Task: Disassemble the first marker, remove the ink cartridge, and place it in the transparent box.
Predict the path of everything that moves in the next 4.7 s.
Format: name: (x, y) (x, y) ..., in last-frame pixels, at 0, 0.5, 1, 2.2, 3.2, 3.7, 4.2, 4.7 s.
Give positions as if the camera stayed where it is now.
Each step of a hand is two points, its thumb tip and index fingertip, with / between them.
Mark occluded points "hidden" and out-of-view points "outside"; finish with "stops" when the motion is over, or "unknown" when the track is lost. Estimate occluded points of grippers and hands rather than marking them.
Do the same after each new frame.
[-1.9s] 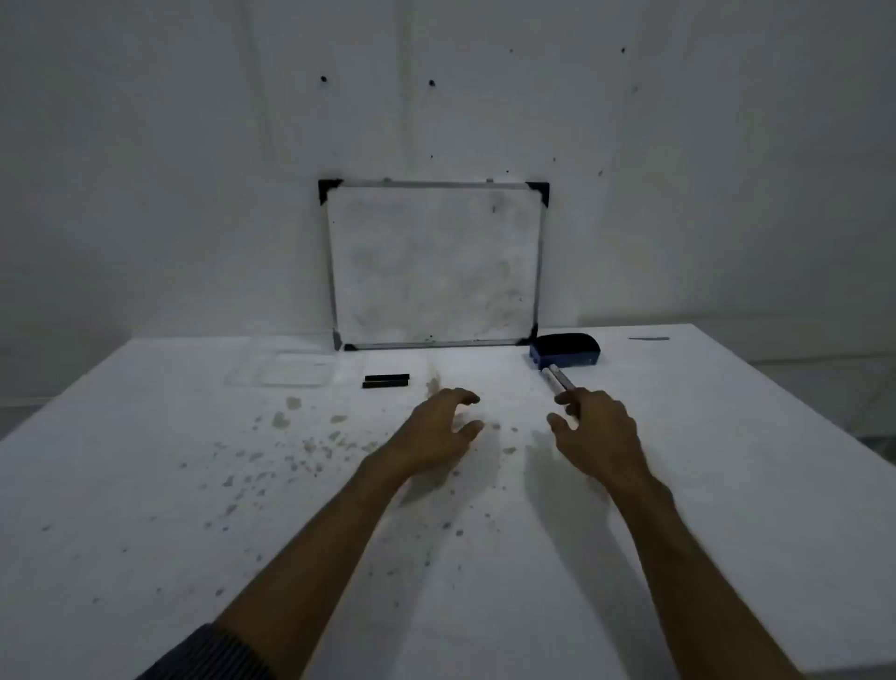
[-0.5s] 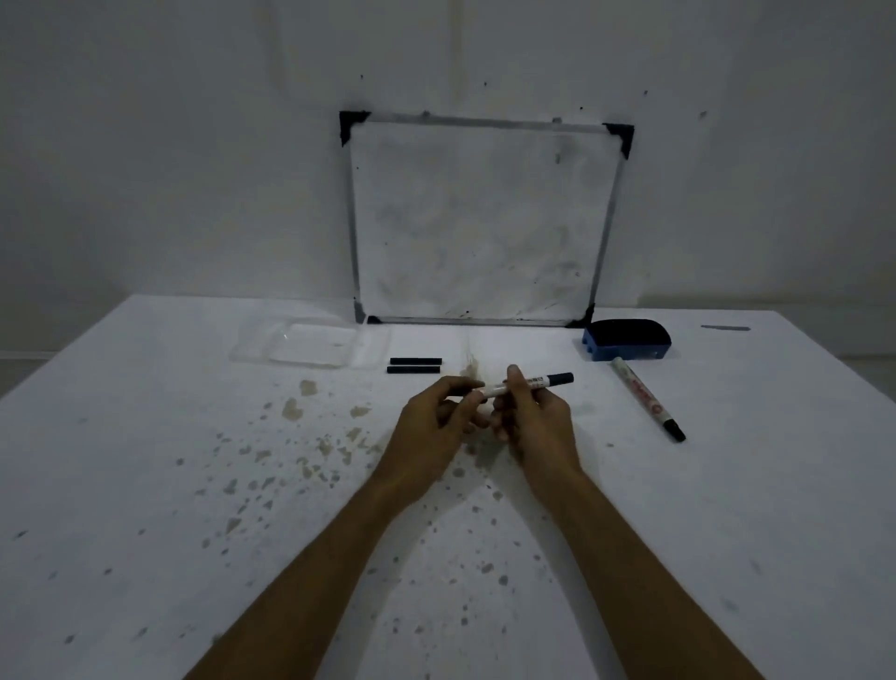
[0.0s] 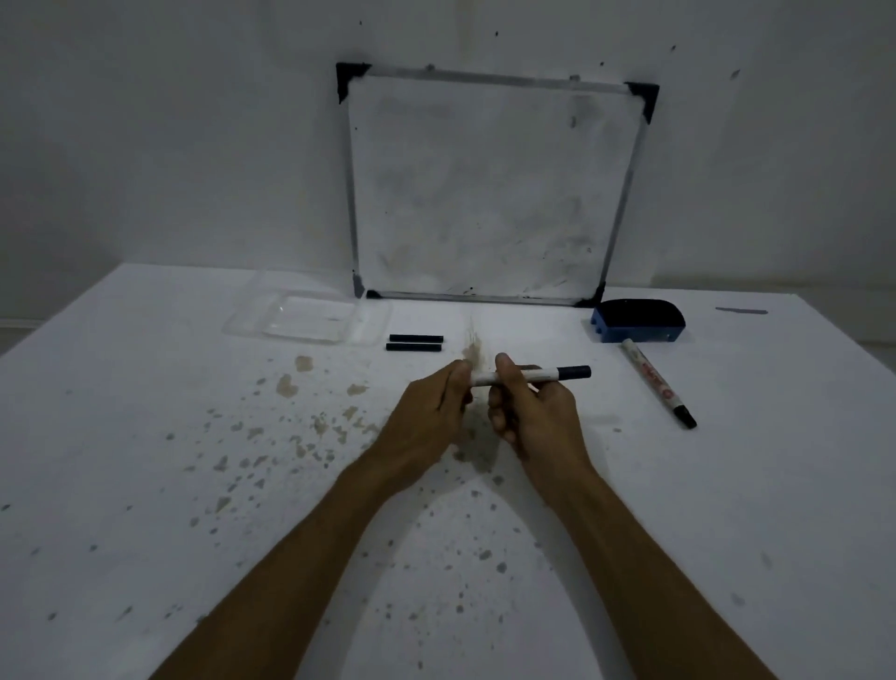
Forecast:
white marker with black cap: (526, 376) (522, 364) (523, 364) (534, 370) (497, 373) (547, 362) (532, 347) hidden
tapered black ink cartridge: hidden hidden hidden hidden (422, 405) (464, 385) (462, 380) (439, 417)
left hand: (468, 361)/(468, 401) (474, 365)/(473, 394) (457, 355)/(468, 404) (437, 379)/(428, 377) (430, 365)/(480, 365) (465, 371)/(494, 379) (448, 386)/(459, 374) (428, 410)/(428, 406)
right hand: (503, 359)/(489, 386) (496, 350)/(480, 380) (493, 354)/(479, 382) (506, 353)/(489, 369) (453, 374)/(459, 384) (517, 350)/(521, 354) (527, 360)/(517, 372) (471, 408)/(482, 370)

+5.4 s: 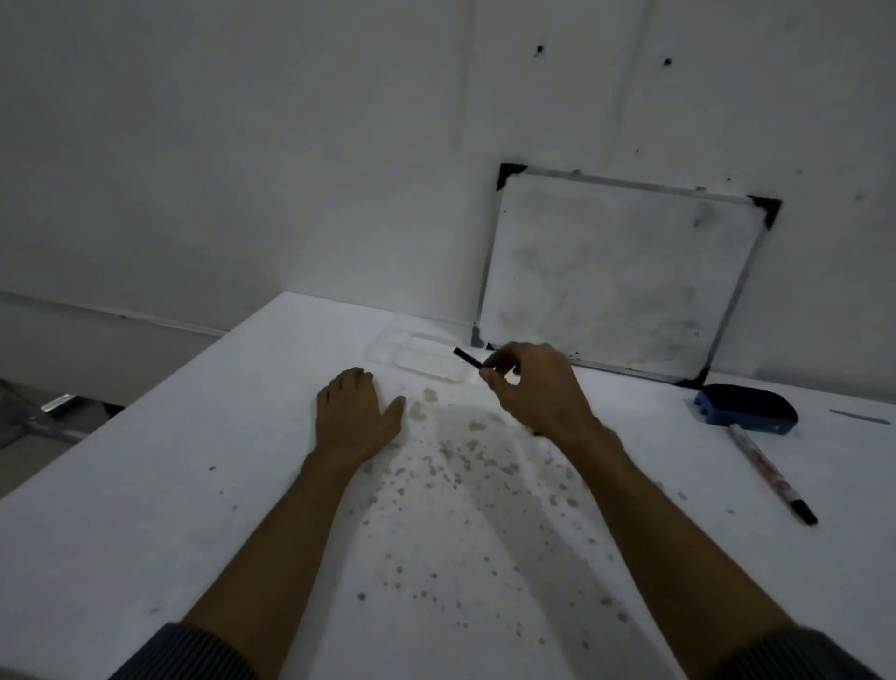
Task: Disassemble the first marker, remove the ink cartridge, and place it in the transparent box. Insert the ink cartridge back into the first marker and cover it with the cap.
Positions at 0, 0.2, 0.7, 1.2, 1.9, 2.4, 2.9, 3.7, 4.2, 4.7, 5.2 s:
white marker with black cap: hidden hidden hidden (626, 478) (623, 438) (569, 447) (494, 421) (488, 412) (532, 426) (528, 436) (520, 425)
tapered black ink cartridge: (472, 360) (437, 328) (426, 348) stops
black ink cartridge: (522, 389) (522, 389) (522, 389) (522, 389) (522, 389) (522, 389) (522, 389) (537, 392) (584, 406) (575, 420) hidden
left hand: (403, 399)/(369, 379) (403, 396)/(370, 372) (403, 395)/(367, 369) (484, 416)/(473, 406) (572, 455)/(553, 402) (557, 453)/(554, 425) (505, 416)/(505, 395) (502, 407)/(495, 395) (541, 421)/(539, 406) (540, 437)/(540, 417) (536, 415)/(540, 407)
right hand: (484, 369)/(486, 366) (450, 332)/(455, 332) (433, 346)/(440, 343) (553, 393)/(549, 386) (630, 446)/(629, 445) (611, 437)/(606, 433) (574, 418)/(577, 407) (558, 398)/(556, 397) (613, 404)/(596, 409) (610, 408)/(601, 400) (569, 410)/(557, 400)

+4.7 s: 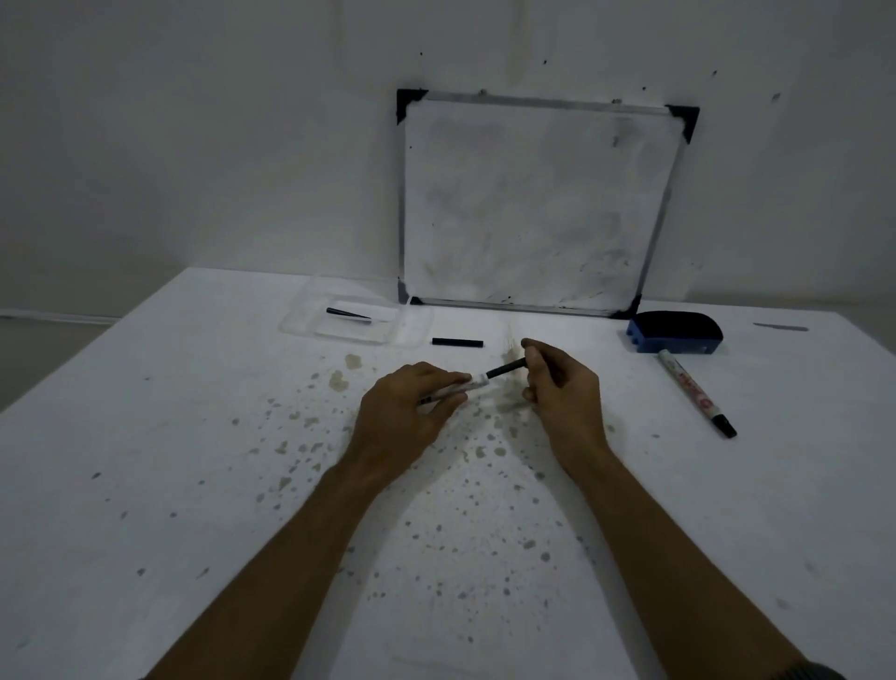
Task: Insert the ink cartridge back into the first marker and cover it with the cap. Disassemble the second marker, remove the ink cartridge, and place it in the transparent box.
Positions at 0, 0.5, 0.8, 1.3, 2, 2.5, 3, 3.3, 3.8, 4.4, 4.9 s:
white marker with black cap: (448, 391) (435, 381) (428, 374) (451, 393) (444, 389) (444, 391) (508, 403) (577, 396) (626, 382) stops
marker with red label: (697, 394) (697, 394) (697, 394) (697, 394) (697, 394) (697, 394) (697, 394) (697, 394) (697, 394) (694, 392) (638, 344)
small black end cap: (472, 382) (472, 382) (470, 388) (497, 365) (487, 369) (481, 377) (492, 336) (556, 344) (607, 352) stops
small white end cap: (665, 356) (665, 356) (665, 356) (665, 356) (665, 356) (665, 356) (665, 356) (665, 356) (665, 356) (665, 355) (624, 296)
left hand: (463, 390)/(462, 370) (453, 369)/(459, 360) (440, 360)/(443, 353) (463, 389)/(467, 373) (457, 382)/(461, 369) (453, 384)/(464, 399) (500, 367)/(509, 370) (573, 372)/(578, 381) (565, 411)/(550, 382) (564, 412)/(551, 380) (565, 369)/(553, 356)
right hand: (534, 350)/(527, 343) (490, 358)/(480, 349) (465, 390)/(466, 378) (513, 360)/(504, 351) (495, 369)/(486, 360) (488, 375)/(482, 367) (515, 387)/(526, 379) (580, 413)/(594, 403) (630, 386)/(639, 393) (708, 405)/(729, 404) (665, 367)/(657, 365)

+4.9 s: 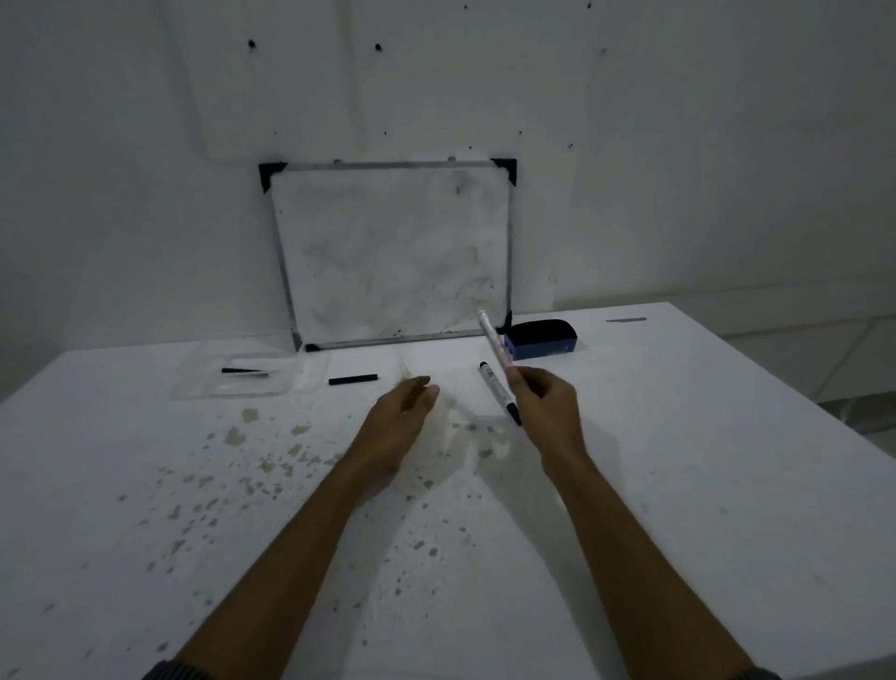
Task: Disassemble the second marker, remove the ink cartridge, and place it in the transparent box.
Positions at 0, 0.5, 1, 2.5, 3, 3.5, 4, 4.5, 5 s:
marker with red label: (501, 353) (383, 400) (400, 388) (424, 390) (436, 389) (415, 394) (381, 404) (390, 397) (435, 381)
small white end cap: (483, 315) (347, 375) (352, 394) hidden (341, 398) (351, 421) stops
left hand: (435, 385)/(431, 376) (359, 382)/(378, 386) (358, 392)/(366, 389) (376, 399)/(380, 425) (332, 390)/(347, 409) (345, 400)/(341, 387) (346, 410)/(385, 403) (347, 409)/(388, 402) (376, 417)/(393, 408)
right hand: (515, 369)/(513, 368) (402, 408)/(405, 409) (398, 384)/(392, 387) (394, 387)/(387, 410) (412, 384)/(401, 401) (392, 389)/(384, 402) (348, 420)/(352, 422) (352, 416)/(359, 419) (406, 380)/(410, 389)

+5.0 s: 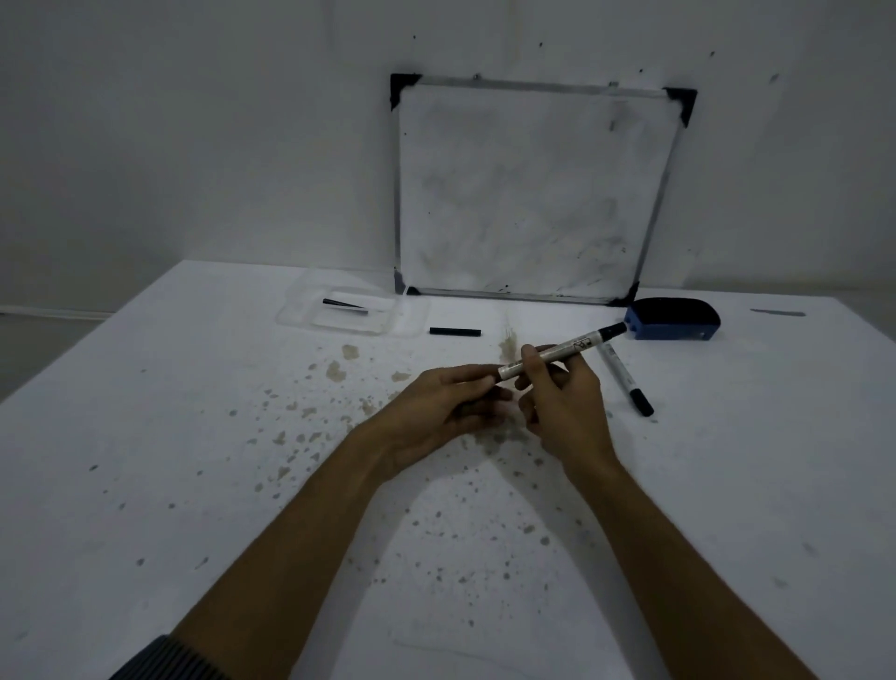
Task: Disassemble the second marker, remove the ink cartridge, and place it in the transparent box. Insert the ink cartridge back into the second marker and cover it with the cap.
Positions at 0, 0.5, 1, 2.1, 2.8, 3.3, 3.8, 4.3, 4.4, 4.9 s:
marker with red label: (561, 351) (529, 347) (513, 384) (522, 391) (509, 382) (491, 368) (443, 369) (406, 356) (412, 355) (471, 366)
black ink cartridge: (455, 332) (455, 332) (455, 332) (455, 332) (455, 332) (455, 332) (455, 332) (453, 331) (453, 331) (528, 353)
black ink cartridge: (487, 379) (463, 371) (393, 366) (367, 299) (356, 299) stops
left hand: (491, 379)/(506, 372) (453, 369)/(471, 361) (388, 368)/(392, 360) (358, 297)/(362, 290) (458, 373)/(441, 344) (473, 371)/(465, 353) (453, 370)/(451, 343) (418, 350)/(413, 335) (423, 349)/(418, 333) (472, 370)/(474, 351)
right hand: (531, 344)/(529, 355) (531, 369)/(530, 355) (517, 395)/(538, 377) (379, 349)/(393, 354) (510, 383)/(522, 367) (498, 368)/(500, 354) (486, 356)/(484, 350) (465, 334)/(469, 328) (470, 334)/(473, 332) (550, 348)/(539, 348)

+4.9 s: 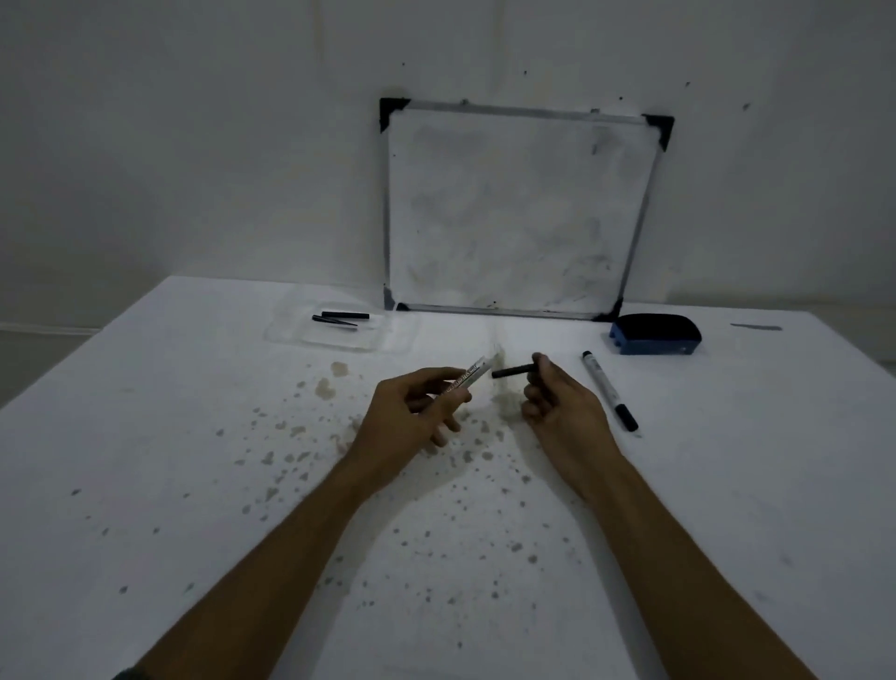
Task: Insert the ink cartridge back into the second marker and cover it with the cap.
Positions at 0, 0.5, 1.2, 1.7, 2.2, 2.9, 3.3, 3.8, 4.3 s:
marker with red label: (459, 384) (461, 399) (433, 372) (440, 376) (461, 394) (454, 394) (469, 385) (633, 358) (622, 387)
small white end cap: (445, 395) (445, 395) (445, 395) (492, 367) (498, 374) (482, 379) (464, 327) (622, 312) (603, 354)
left hand: (460, 388)/(463, 369) (469, 408)/(468, 384) (430, 369)/(433, 358) (439, 374)/(446, 367) (462, 394)/(467, 382) (452, 391)/(466, 398) (466, 357)/(479, 363) (562, 396)/(546, 380) (551, 416)/(542, 395)
right hand: (537, 365)/(526, 365) (533, 365)/(521, 368) (468, 390)/(472, 352) (494, 369)/(486, 354) (505, 372)/(499, 363) (493, 381)/(485, 369) (511, 371)/(518, 368) (640, 368)/(642, 370) (629, 384)/(637, 389)

